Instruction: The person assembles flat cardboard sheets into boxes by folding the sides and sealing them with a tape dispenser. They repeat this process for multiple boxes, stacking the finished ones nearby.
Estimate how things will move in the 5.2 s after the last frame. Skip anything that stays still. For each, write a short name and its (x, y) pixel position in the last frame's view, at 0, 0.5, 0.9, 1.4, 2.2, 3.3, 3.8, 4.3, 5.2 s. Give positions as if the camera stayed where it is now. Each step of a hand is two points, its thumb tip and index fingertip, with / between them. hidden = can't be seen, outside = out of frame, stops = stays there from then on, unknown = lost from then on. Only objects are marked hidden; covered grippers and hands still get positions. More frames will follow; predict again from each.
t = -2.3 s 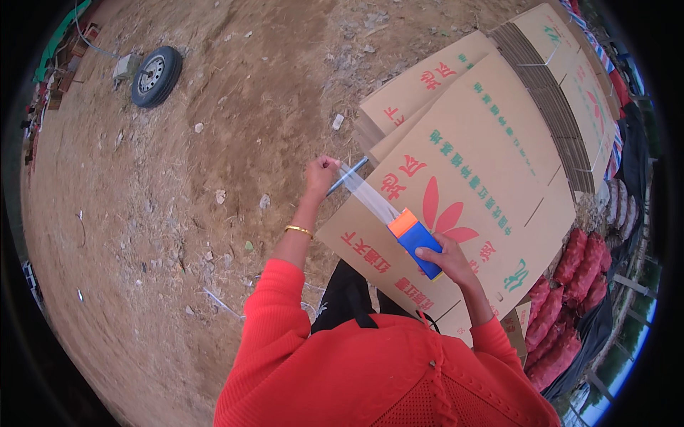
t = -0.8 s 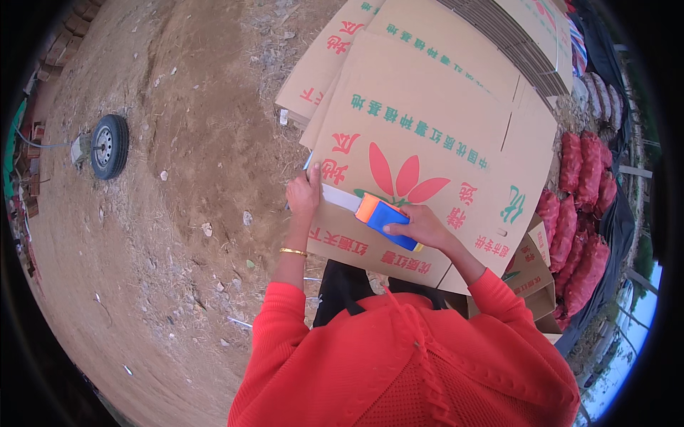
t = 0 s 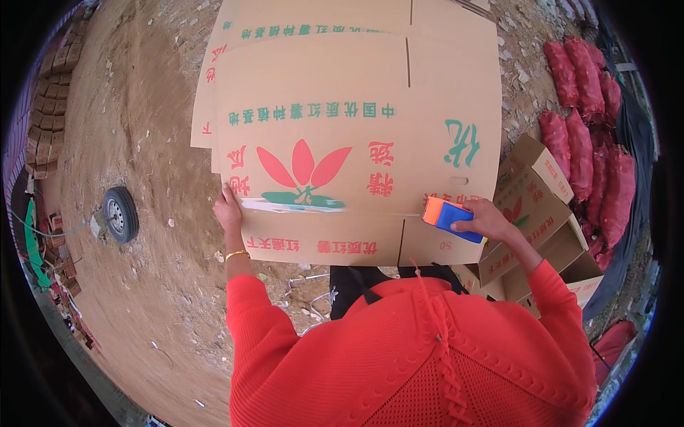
blue and orange tape dispenser: (452, 219) (444, 221) (444, 221) (440, 222) (503, 223) (489, 214) (490, 212) (486, 217) hidden
printed cardboard box: (358, 149) (348, 152) (348, 155) (370, 148) (428, 144) (416, 136) (405, 137) (405, 147) hidden
left hand: (225, 183)/(228, 189) (229, 183)/(225, 187) (317, 174)/(285, 162) (408, 195)/(404, 166) (395, 195)/(392, 166) (331, 187)/(306, 167) (343, 214)/(315, 192) (338, 259)/(353, 236) unknown
right hand: (455, 228)/(464, 218) (442, 228)/(457, 216) (443, 229)/(453, 215) (439, 231)/(453, 222) (508, 235)/(512, 221) (487, 219)/(486, 209) (488, 220)/(486, 207) (485, 222)/(482, 216) unknown

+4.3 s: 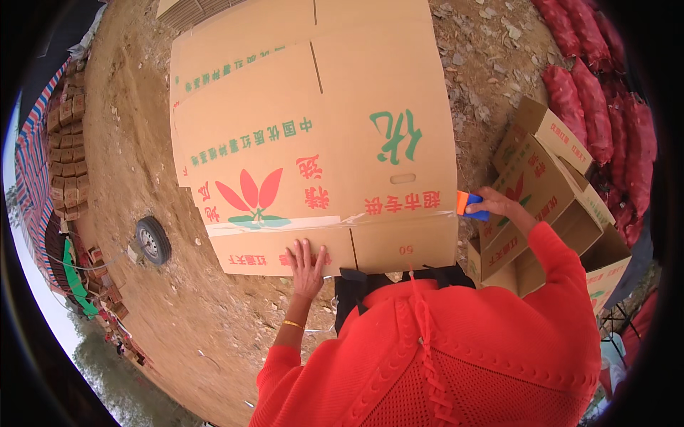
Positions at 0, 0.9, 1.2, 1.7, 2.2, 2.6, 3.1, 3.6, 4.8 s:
blue and orange tape dispenser: (471, 205) hidden hidden (119, 138) (379, 224) (391, 232) stops
printed cardboard box: (318, 160) hidden hidden (133, 91) (249, 139) (263, 142) (265, 140) (265, 134) (250, 147)
left hand: (314, 265)/(321, 244) (49, 160)/(42, 162) unknown

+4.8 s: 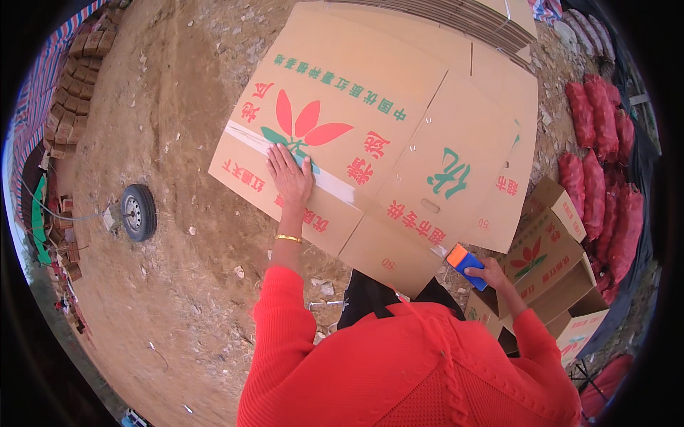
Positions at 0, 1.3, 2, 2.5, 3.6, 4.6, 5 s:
blue and orange tape dispenser: (467, 266) (443, 254) (433, 258) (465, 273) (518, 188) (528, 173) (528, 173)
printed cardboard box: (363, 155) (380, 154) (388, 151) (382, 158) (358, 148) (344, 147) (341, 148)
left hand: (306, 157)/(279, 144) (416, 273)/(424, 238) (413, 269)/(425, 235) (422, 239)/(427, 217) (392, 238)/(397, 232) (342, 252)/(345, 244) (327, 259)/(331, 252)
right hand: (467, 271)/(472, 272) (437, 262)/(432, 241) (416, 254)/(422, 249) (454, 276)/(464, 272) (502, 186)/(514, 185) (447, 148)/(460, 140) (439, 162)/(434, 145)

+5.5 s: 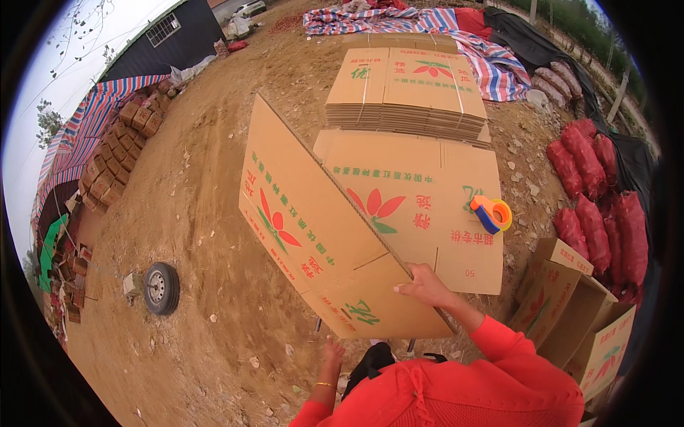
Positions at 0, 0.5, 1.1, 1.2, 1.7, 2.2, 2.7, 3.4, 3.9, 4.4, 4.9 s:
printed cardboard box: (326, 246) (372, 344) (387, 361) (379, 354) (361, 329) (363, 328) (363, 322) (381, 327) (391, 341) (385, 387) (341, 417)
left hand: (326, 332)/(332, 334) (343, 321)/(312, 318) (368, 347)/(337, 338) (360, 343)/(327, 335) (338, 309)/(312, 304) (329, 305)/(308, 300) (332, 307)/(311, 299) (349, 344)/(328, 328) (366, 375)/(339, 361) (373, 423)/(344, 416) outside
right hand: (398, 286)/(394, 268) (439, 372)/(435, 362) (463, 385)/(458, 378) (459, 382)/(453, 374) (426, 357)/(424, 347) (403, 351)/(413, 344) (406, 337)/(414, 333) (431, 308)/(438, 302) (429, 306)/(436, 298) (407, 345)/(413, 337) (340, 388)/(345, 381)

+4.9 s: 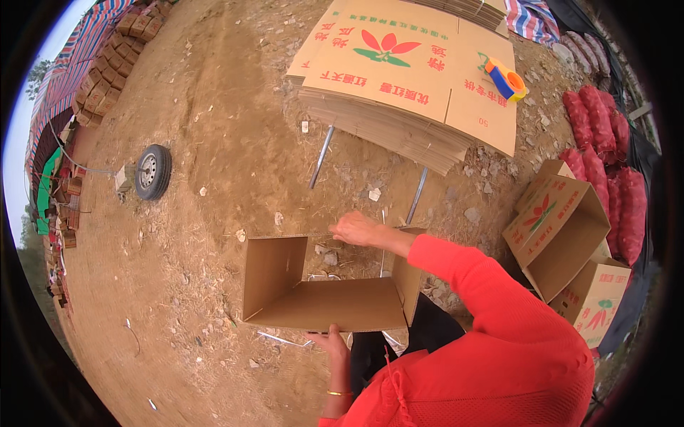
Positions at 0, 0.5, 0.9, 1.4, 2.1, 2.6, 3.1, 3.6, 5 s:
printed cardboard box: (331, 283) (329, 269) (327, 271) (332, 269) (326, 259) (338, 265) (340, 264) (340, 266) (318, 260)
left hand: (335, 322)/(309, 321) (337, 308)/(323, 318) (272, 314)/(257, 308) (293, 304)/(273, 289) (321, 298)/(294, 276) (327, 299)/(304, 277) (327, 301)/(312, 286) (326, 317)/(314, 299) (298, 288)/(284, 289)
right hand: (334, 239)/(341, 231) (334, 232)/(334, 225) (333, 236)/(336, 228) (320, 236)/(325, 229) (378, 222)/(385, 200) (369, 258)/(377, 234) (367, 261)/(372, 237) (370, 261)/(372, 239) (318, 218)/(313, 208)

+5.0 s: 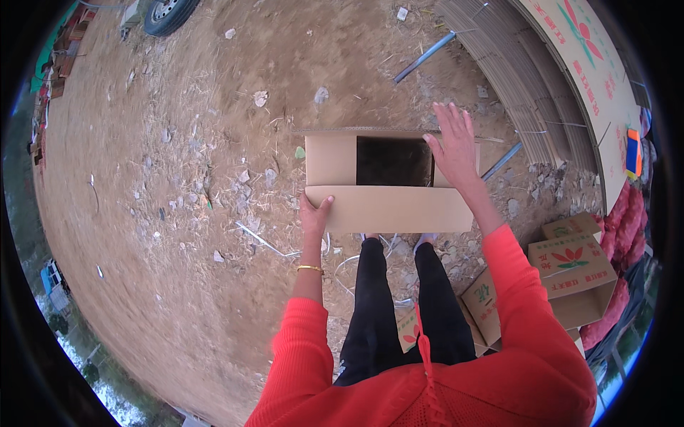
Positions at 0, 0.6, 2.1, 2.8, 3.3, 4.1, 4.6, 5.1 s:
printed cardboard box: (389, 181) (395, 200) (412, 202) stops
left hand: (330, 198)/(307, 190) (344, 202)/(321, 189) (364, 190)/(337, 173) (363, 194)/(331, 171) (360, 193)/(328, 168) (366, 192)/(327, 167) stops
right hand: (434, 134)/(437, 118) (453, 186)/(453, 170) (484, 217)/(494, 216) (472, 217)/(490, 217) (472, 214)/(492, 212) (468, 213)/(489, 212) (474, 218)/(488, 214) (480, 220)/(476, 221)

